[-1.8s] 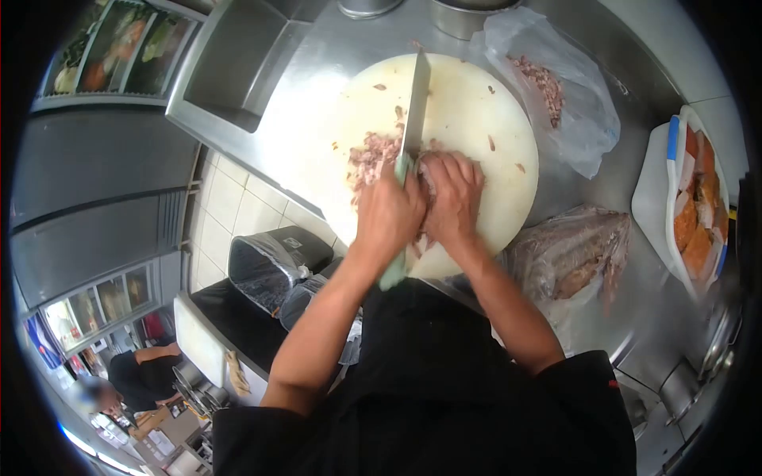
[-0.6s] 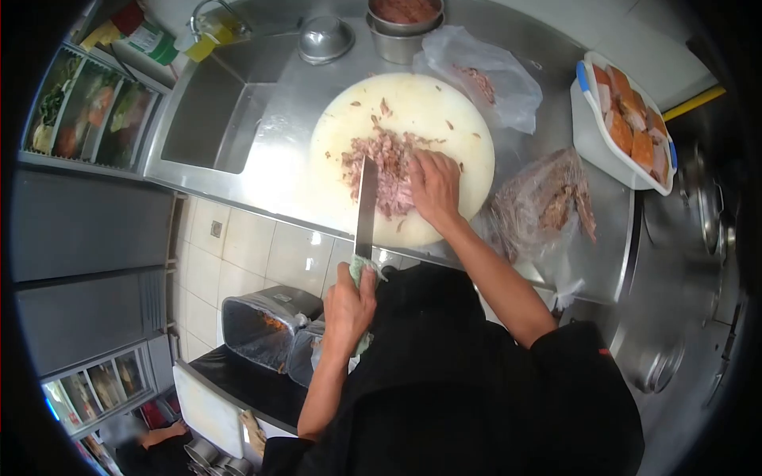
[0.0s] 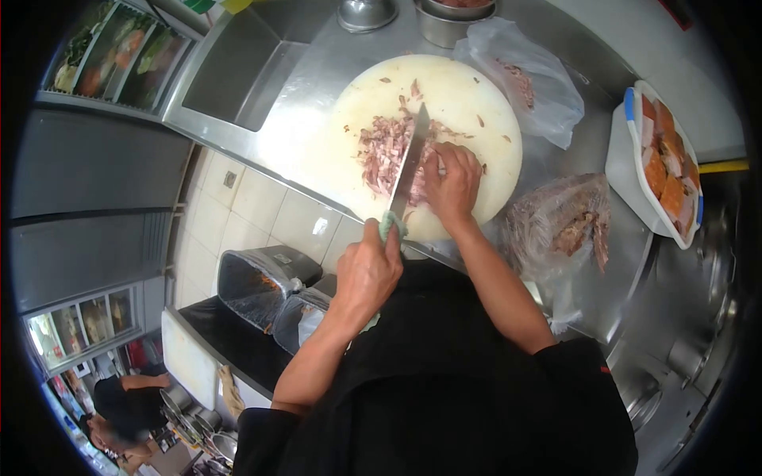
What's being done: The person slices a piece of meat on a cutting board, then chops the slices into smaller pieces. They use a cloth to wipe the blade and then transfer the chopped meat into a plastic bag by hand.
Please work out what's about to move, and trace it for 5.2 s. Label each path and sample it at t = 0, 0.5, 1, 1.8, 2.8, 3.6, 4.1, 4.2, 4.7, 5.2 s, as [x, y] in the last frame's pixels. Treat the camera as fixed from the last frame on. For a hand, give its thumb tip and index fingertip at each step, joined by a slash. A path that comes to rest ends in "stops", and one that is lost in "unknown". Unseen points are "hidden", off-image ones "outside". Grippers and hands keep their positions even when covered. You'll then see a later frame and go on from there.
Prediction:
steel cleaver: [410, 164] [423, 148] [432, 104] [419, 164] [390, 106] [424, 168] [423, 166] [432, 127] [430, 133] [434, 155]
light green cloth: [387, 238] [401, 217] [406, 188] [390, 260] [376, 210] [399, 241] [400, 246] [407, 218] [403, 224] [412, 241]
chopped pink meat: [396, 159] [395, 157] [396, 145] [397, 154] [420, 162] [400, 157] [400, 154] [399, 147] [403, 155] [402, 155]
left hand: [393, 229]/[378, 232] [406, 208]/[391, 214] [419, 144]/[408, 153] [407, 222]/[391, 226] [403, 157]/[395, 178] [410, 233]/[392, 227] [415, 216]/[398, 212] [423, 183]/[407, 180] [415, 193]/[399, 192] [421, 221]/[403, 217]

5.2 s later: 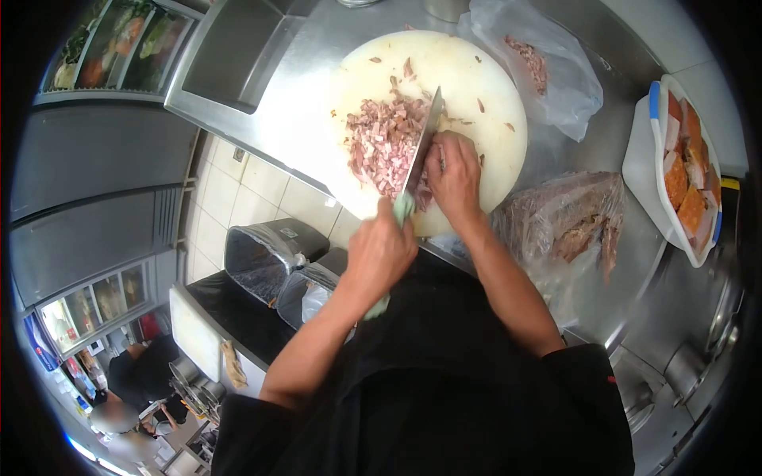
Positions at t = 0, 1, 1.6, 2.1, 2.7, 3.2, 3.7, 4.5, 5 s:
steel cleaver: [423, 145] [424, 142] [430, 132] [423, 100] [434, 140] [441, 115] [440, 116] [445, 104] [443, 148]
light green cloth: [394, 238] [395, 237] [402, 234] [395, 214] [405, 232] [395, 228] [417, 221] [424, 212] [418, 261]
left hand: [405, 217]/[387, 212] [405, 214]/[387, 208] [415, 200]/[401, 198] [412, 168]/[396, 167] [419, 208]/[402, 204] [426, 163]/[407, 170] [433, 180]/[420, 179] [439, 169]/[425, 170] [435, 207]/[417, 210]
right hand: [436, 148]/[437, 138] [442, 148]/[444, 136] [442, 150]/[442, 137] [448, 148]/[446, 136] [446, 153]/[446, 143] [452, 157]/[450, 143] [450, 160]/[450, 145] [455, 163]/[452, 149] [458, 161]/[457, 152]

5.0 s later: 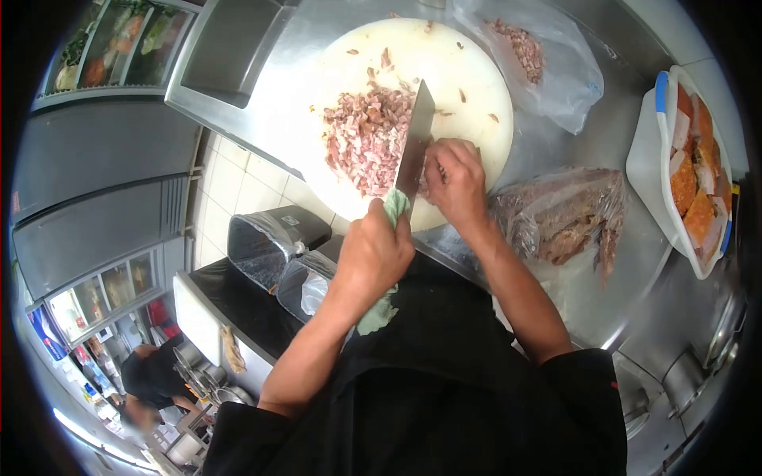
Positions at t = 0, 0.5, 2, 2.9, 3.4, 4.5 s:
steel cleaver: [414, 143] [417, 108] [432, 89] [437, 114] [434, 68] [337, 53]
light green cloth: [386, 259] [383, 234] [420, 201] [420, 238] [416, 188] [314, 122]
left hand: [404, 205]/[388, 207] [405, 163]/[391, 173] [432, 154]/[419, 161] [439, 171]/[427, 171] [432, 124]/[423, 136] [322, 121]/[314, 119]
right hand: [435, 155]/[433, 146] [443, 154]/[440, 144] [452, 162]/[447, 154] [467, 160]/[457, 155] [467, 176]/[469, 154] [442, 139]/[451, 103]

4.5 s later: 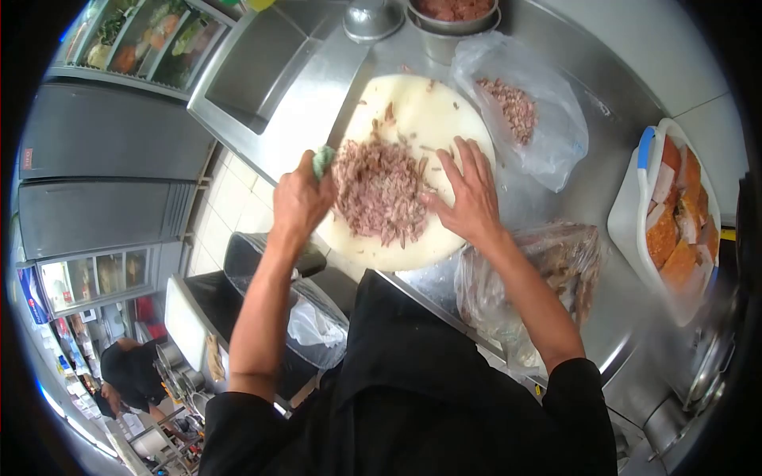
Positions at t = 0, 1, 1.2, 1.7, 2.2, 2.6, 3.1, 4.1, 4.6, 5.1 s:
steel cleaver: [348, 105] [359, 162] [298, 186] [321, 275] [354, 267] [373, 250] [500, 134] [301, 157] [357, 186] [298, 270]
light green cloth: [320, 164] [319, 185] [256, 259] [265, 308] [307, 303] [317, 302] [440, 189] [282, 235] [334, 237] [245, 310]
chopped pink meat: [379, 188] [366, 192] [375, 191] [361, 189] [356, 190] [368, 181] [506, 82] [362, 183] [372, 201] [374, 195]
left hand: [327, 165]/[321, 161] [315, 192]/[313, 181] [280, 223]/[279, 234] [294, 287]/[296, 296] [339, 274]/[344, 280] [355, 263]/[354, 270] [479, 146]/[479, 153] [294, 218]/[289, 212] [329, 242]/[321, 231] [271, 285]/[273, 290]
right hand: [429, 192]/[441, 160] [391, 198]/[403, 160] [394, 190]/[410, 151] [364, 224]/[391, 176] [359, 221]/[379, 180] [375, 202]/[392, 155] [493, 93]/[508, 75] [476, 96]/[475, 90] [391, 168]/[401, 145] [354, 214]/[390, 160]

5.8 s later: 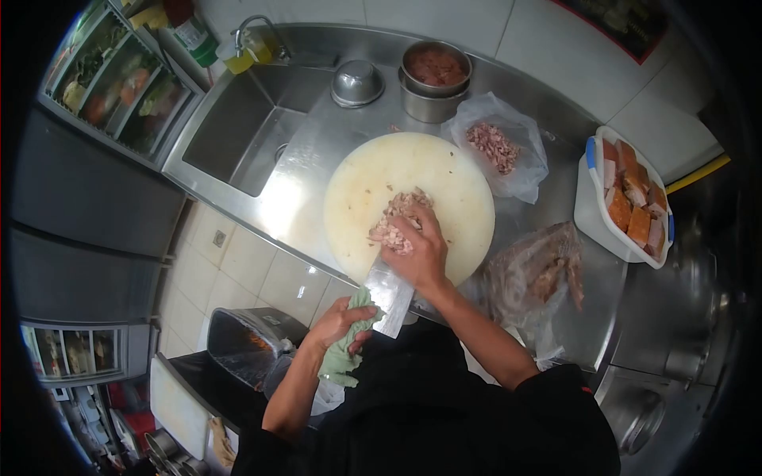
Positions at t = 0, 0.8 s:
steel cleaver: [391, 289] [489, 183]
light green cloth: [349, 339] [449, 232]
chopped pink meat: [400, 223] [490, 134]
left hand: [377, 307]/[378, 310] [475, 200]/[475, 205]
right hand: [389, 241]/[394, 217] [477, 141]/[484, 124]

